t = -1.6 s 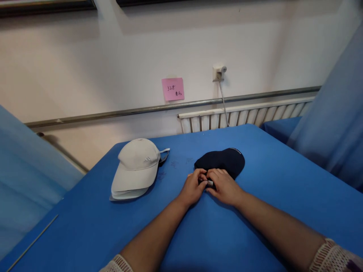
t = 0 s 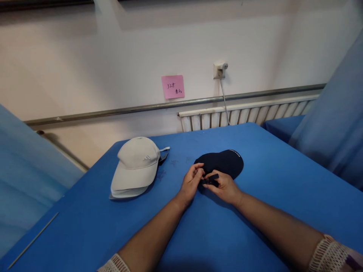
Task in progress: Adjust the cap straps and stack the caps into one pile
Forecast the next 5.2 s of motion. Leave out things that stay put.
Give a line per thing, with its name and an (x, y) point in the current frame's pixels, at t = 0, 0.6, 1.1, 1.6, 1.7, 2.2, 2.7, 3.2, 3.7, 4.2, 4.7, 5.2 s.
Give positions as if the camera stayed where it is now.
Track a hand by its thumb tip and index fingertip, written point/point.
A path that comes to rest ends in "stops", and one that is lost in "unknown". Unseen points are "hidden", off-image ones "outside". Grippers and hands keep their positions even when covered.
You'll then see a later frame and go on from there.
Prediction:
navy baseball cap: (218, 164) (210, 176) (212, 177) (209, 164) (208, 167) (209, 156) (203, 156) (194, 164) (203, 153) (157, 137) (135, 156) (136, 155)
left hand: (203, 170)/(203, 166) (175, 160)/(175, 163) (198, 179)/(193, 184) (180, 163)/(181, 162) (182, 164)/(182, 159) (178, 163)/(183, 160) (183, 162)/(193, 164) (174, 164)/(176, 157) (190, 168)/(198, 167) (147, 155)/(146, 151) (112, 184)/(110, 182) (188, 194)/(187, 190)
right hand: (205, 185)/(204, 181) (226, 167)/(226, 157) (231, 160)/(228, 163) (235, 159)/(232, 159) (233, 160)/(230, 160) (235, 159)/(233, 157) (226, 163)/(222, 157) (218, 171)/(214, 168) (222, 166)/(220, 160) (214, 180)/(212, 178) (217, 177)/(215, 175) (216, 176)/(217, 175)

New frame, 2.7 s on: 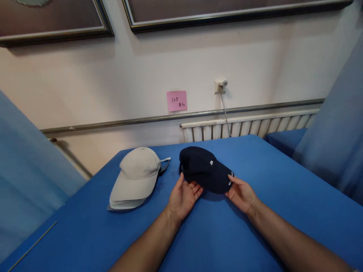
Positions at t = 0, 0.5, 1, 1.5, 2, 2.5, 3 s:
navy baseball cap: (204, 168) (195, 176) (204, 165) (160, 148) (138, 166) stops
left hand: (184, 174)/(193, 176) (175, 175)/(177, 168) (190, 180)/(198, 180) (149, 166)/(149, 162) (114, 194)/(112, 191) (187, 208)/(186, 204) (206, 203)/(209, 200)
right hand: (227, 177)/(224, 170) (218, 185)/(215, 182) (223, 180)/(221, 173) (215, 195)/(212, 193) (217, 192)/(216, 189) (216, 191)/(217, 189) (220, 188)/(221, 185)

